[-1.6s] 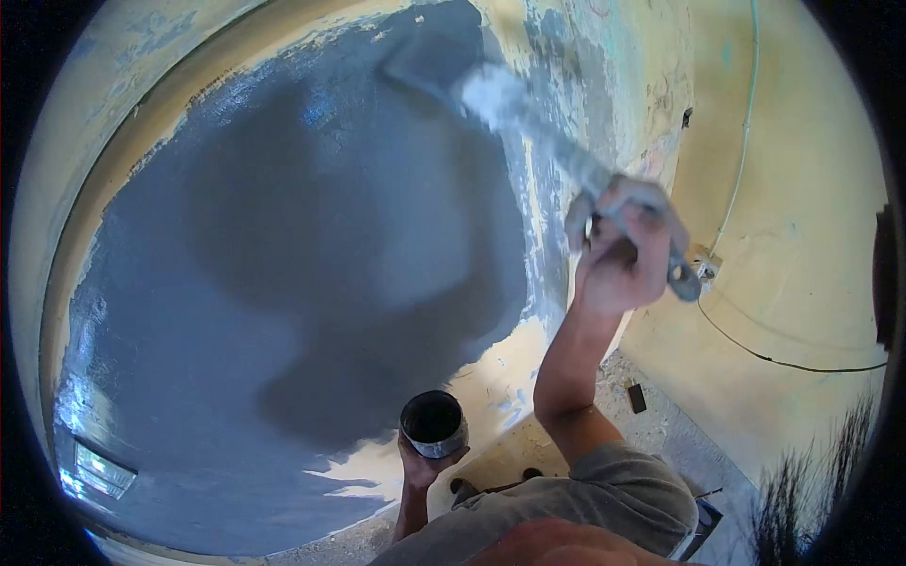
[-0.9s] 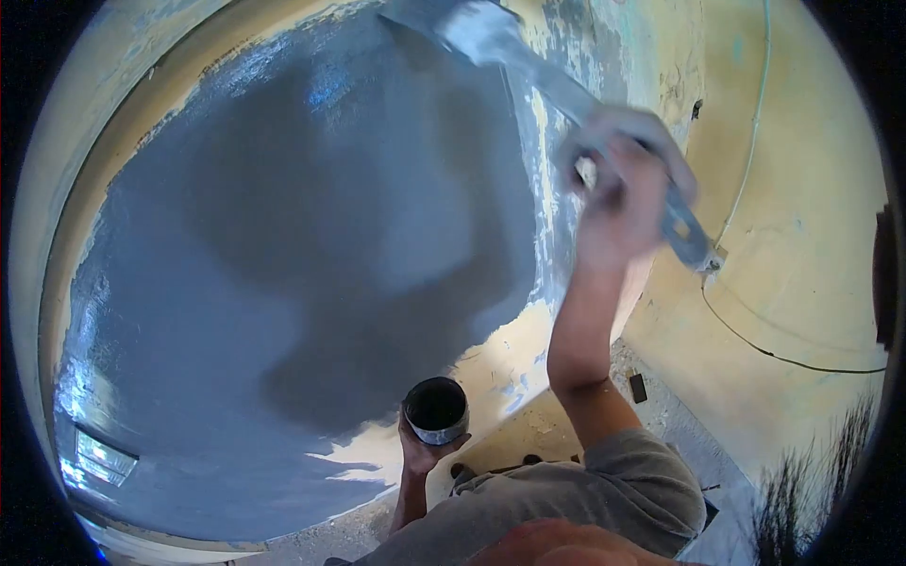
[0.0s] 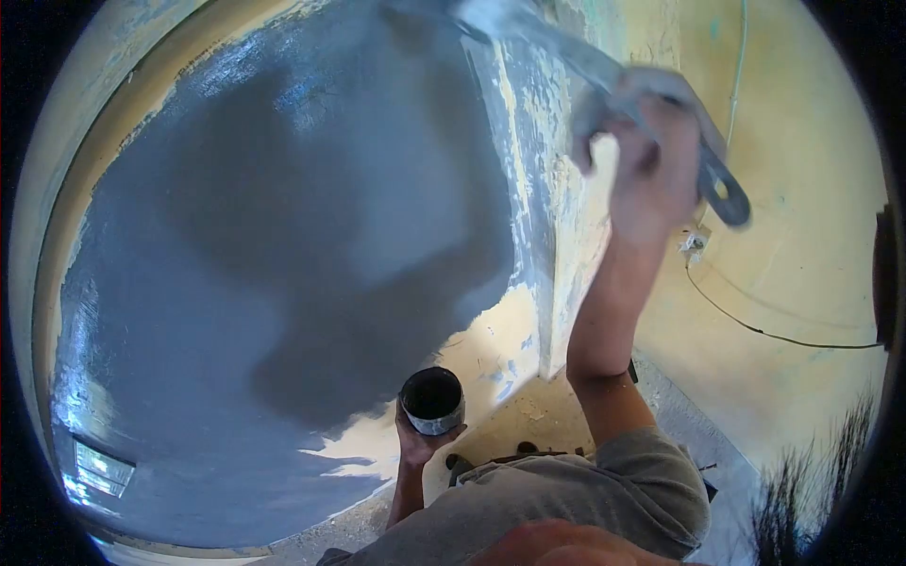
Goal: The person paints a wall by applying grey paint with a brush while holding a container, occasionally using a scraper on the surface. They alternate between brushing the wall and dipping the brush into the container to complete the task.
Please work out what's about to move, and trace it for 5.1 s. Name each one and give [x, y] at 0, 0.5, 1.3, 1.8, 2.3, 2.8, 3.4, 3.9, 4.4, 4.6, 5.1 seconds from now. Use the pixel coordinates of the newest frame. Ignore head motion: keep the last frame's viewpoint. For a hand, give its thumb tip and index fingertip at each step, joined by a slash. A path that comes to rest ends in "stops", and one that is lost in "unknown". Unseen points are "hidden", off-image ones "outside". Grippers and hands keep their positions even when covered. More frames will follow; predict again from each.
paint-stained flat brush: [552, 42] [539, 264] [483, 161] [519, 322] [522, 160] [541, 274] [528, 297] [532, 227] [518, 301] [522, 374] [536, 339]
metal paint can: [432, 402] [454, 403] [446, 409] [404, 420] [416, 407] [451, 398] [452, 399] [449, 407] [423, 403] [429, 400] [438, 420]
left hand: [461, 430]/[428, 391] [479, 433]/[447, 390] [472, 440]/[442, 392] [424, 450]/[400, 410] [434, 435]/[413, 396] [467, 433]/[447, 381] [468, 433]/[446, 383] [464, 438]/[443, 385] [444, 436]/[421, 388] [438, 429]/[428, 382] [450, 453]/[431, 400]
right hand: [646, 93]/[606, 91] [576, 287]/[562, 298] [566, 221]/[541, 229] [549, 335]/[536, 344] [577, 203]/[557, 207] [578, 283]/[559, 291] [543, 323]/[530, 326] [557, 234]/[542, 241] [527, 335]/[519, 339] [541, 382]/[533, 391] [567, 361]/[555, 368]

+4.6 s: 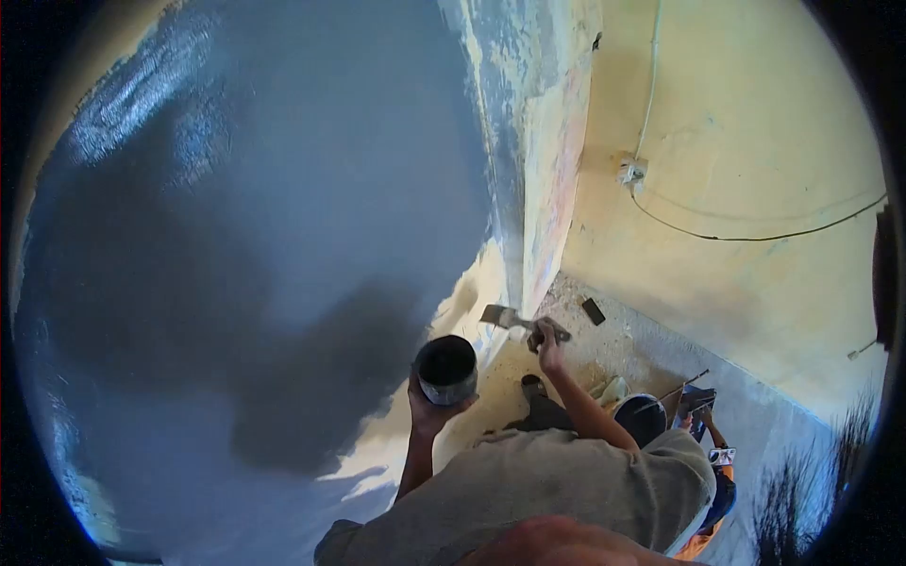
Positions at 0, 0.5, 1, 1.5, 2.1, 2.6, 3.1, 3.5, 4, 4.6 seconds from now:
paint-stained flat brush: [521, 321] [539, 274] [524, 94] [547, 24] [527, 30] [503, 57] [515, 138] [555, 37] [517, 156] [549, 30]
metal paint can: [446, 371] [465, 387] [441, 371] [444, 331] [486, 305] [485, 305] [503, 305] [501, 322] [493, 330] [462, 362]
left hand: [468, 395]/[437, 355] [489, 416]/[452, 368] [476, 397]/[438, 363] [477, 349]/[434, 328] [523, 323]/[478, 297] [523, 318]/[477, 297] [536, 328]/[492, 292] [536, 347]/[493, 311] [523, 358]/[486, 316] [497, 389]/[460, 350]
right hand: [542, 323]/[537, 335] [574, 286]/[564, 297] [596, 147]/[564, 108] [592, 91]/[561, 50] [546, 72]/[554, 46] [525, 106]/[532, 79] [547, 176]/[546, 154] [585, 79]/[580, 60] [545, 197]/[546, 185] [562, 35]/[561, 39]

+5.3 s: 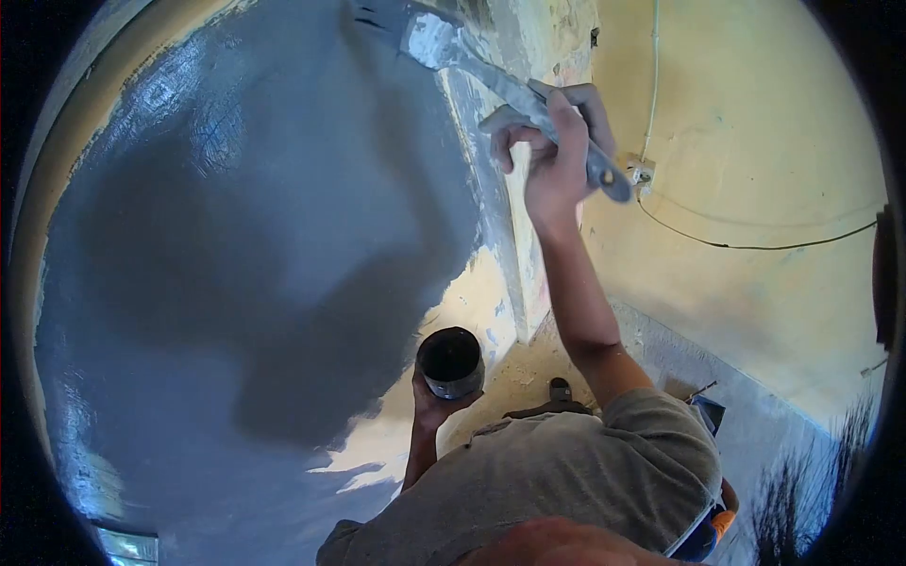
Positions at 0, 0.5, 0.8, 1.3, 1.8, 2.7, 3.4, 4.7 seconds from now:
paint-stained flat brush: [484, 72] [524, 263] [531, 50] [530, 284] [515, 110] [501, 238] [518, 321] [497, 277]
metal paint can: [452, 364] [454, 361] [462, 362] [447, 374] [437, 383] [437, 387] [434, 389] [431, 402]
left hand: [463, 385]/[444, 352] [482, 392]/[453, 349] [492, 395]/[460, 344] [478, 403]/[447, 363] [467, 408]/[433, 375] [469, 412]/[430, 377] [467, 412]/[426, 378] [466, 422]/[428, 395]
right hand: [542, 98]/[526, 103] [557, 265]/[546, 272] [592, 66]/[568, 75] [563, 282]/[551, 288] [576, 139]/[549, 135] [552, 246]/[538, 256] [536, 319]/[535, 323] [548, 301]/[531, 312]

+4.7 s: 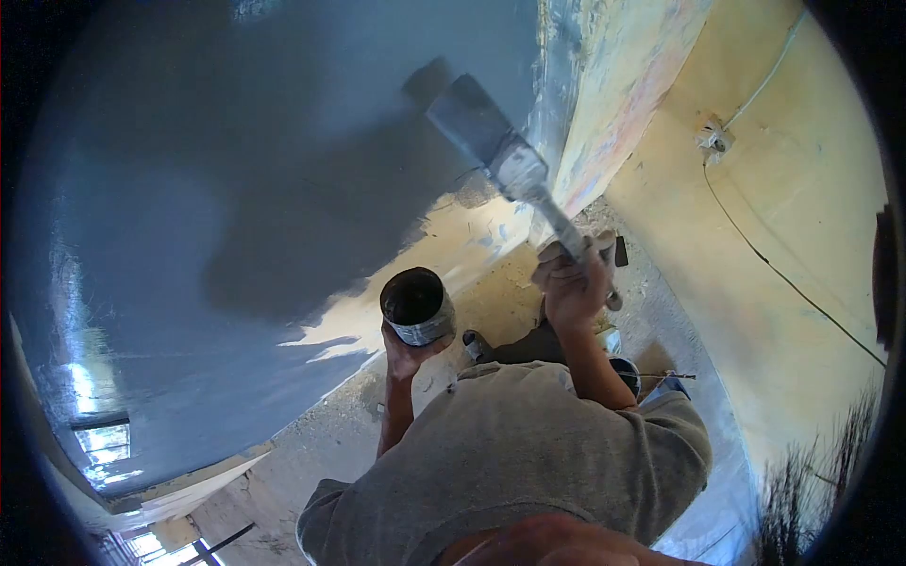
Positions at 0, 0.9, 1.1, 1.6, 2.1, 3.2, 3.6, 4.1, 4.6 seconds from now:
paint-stained flat brush: [538, 195] [511, 215] [529, 214] [510, 269] [490, 246] [499, 296] [435, 328] [314, 449] [341, 445]
metal paint can: [418, 307] [402, 314] [393, 317] [388, 320] [415, 315] [354, 393] [282, 429] [356, 412] [367, 414]
left hand: [450, 341]/[416, 297] [433, 344]/[399, 304] [427, 343]/[386, 305] [424, 344]/[380, 311] [455, 338]/[405, 305] [380, 382]/[313, 393] [306, 423]/[256, 429] [380, 424]/[337, 398] [389, 427]/[349, 403]
right hand: [589, 249]/[564, 253] [592, 233]/[580, 231] [620, 218]/[605, 214] [519, 274]/[523, 275] [509, 271]/[511, 282] [514, 266]/[521, 272] [513, 316]/[473, 292] [310, 455]/[317, 445] [335, 449]/[350, 444]

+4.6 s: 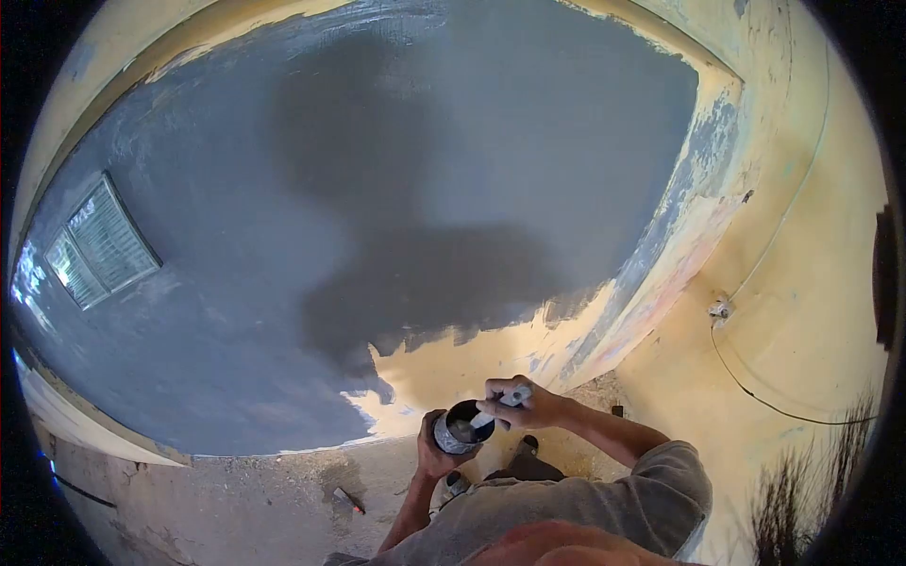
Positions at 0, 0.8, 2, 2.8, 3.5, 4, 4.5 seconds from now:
paint-stained flat brush: [488, 413] [504, 407] [625, 331] [619, 307] [611, 309] [581, 374] [593, 328]
metal paint can: [462, 429] [474, 415] [559, 346] [569, 315] [519, 365] [476, 391] [456, 398]
left hand: [478, 447]/[446, 413] [486, 436]/[458, 401] [574, 369]/[547, 337] [590, 335]/[553, 313] [541, 387]/[510, 362] [496, 409]/[465, 383] [476, 417]/[447, 390]
right hand: [483, 415]/[495, 416] [500, 396]/[513, 400] [664, 326]/[662, 330] [658, 315]/[655, 320] [629, 337]/[624, 331] [589, 381]/[585, 385] [604, 336]/[601, 339]

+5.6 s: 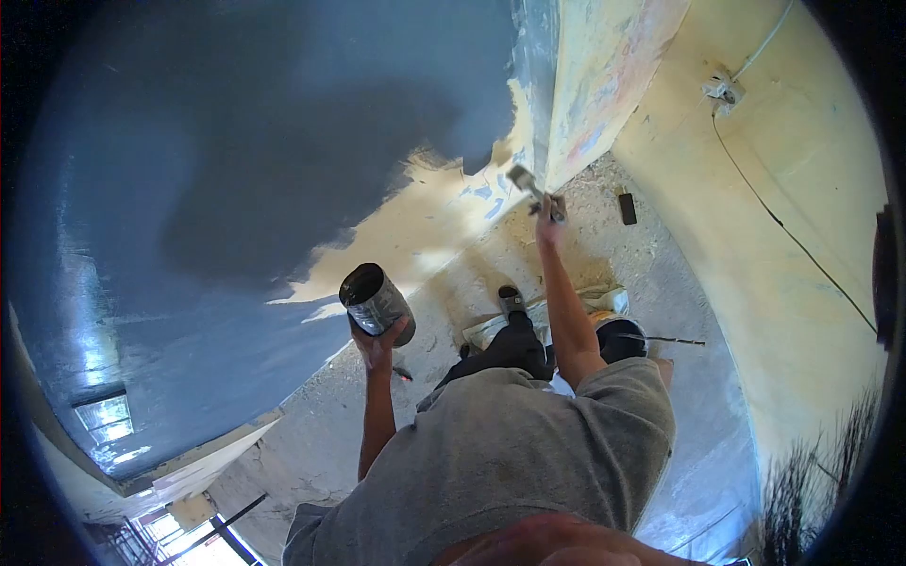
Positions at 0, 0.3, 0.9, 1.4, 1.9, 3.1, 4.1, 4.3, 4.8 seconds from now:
paint-stained flat brush: [535, 191] [558, 80] [544, 195] [559, 34] [546, 201] [476, 179] [430, 218] [377, 187] [434, 238]
metal paint can: [377, 303] [402, 290] [403, 291] [402, 290] [394, 294] [389, 320] [337, 376] [339, 372] [337, 358]
left hand: [403, 321]/[365, 296] [429, 311]/[388, 281] [434, 311]/[391, 281] [431, 311]/[391, 283] [420, 312]/[382, 286] [414, 337]/[379, 312] [360, 391]/[330, 370] [361, 388]/[333, 365] [359, 373]/[329, 355]
right hand: [547, 195]/[543, 199] [599, 116]/[591, 119] [556, 196]/[554, 201] [606, 93]/[596, 92] [557, 196]/[554, 205] [502, 191]/[502, 191] [452, 223]/[451, 228] [444, 218]/[441, 221] [455, 254]/[460, 261]

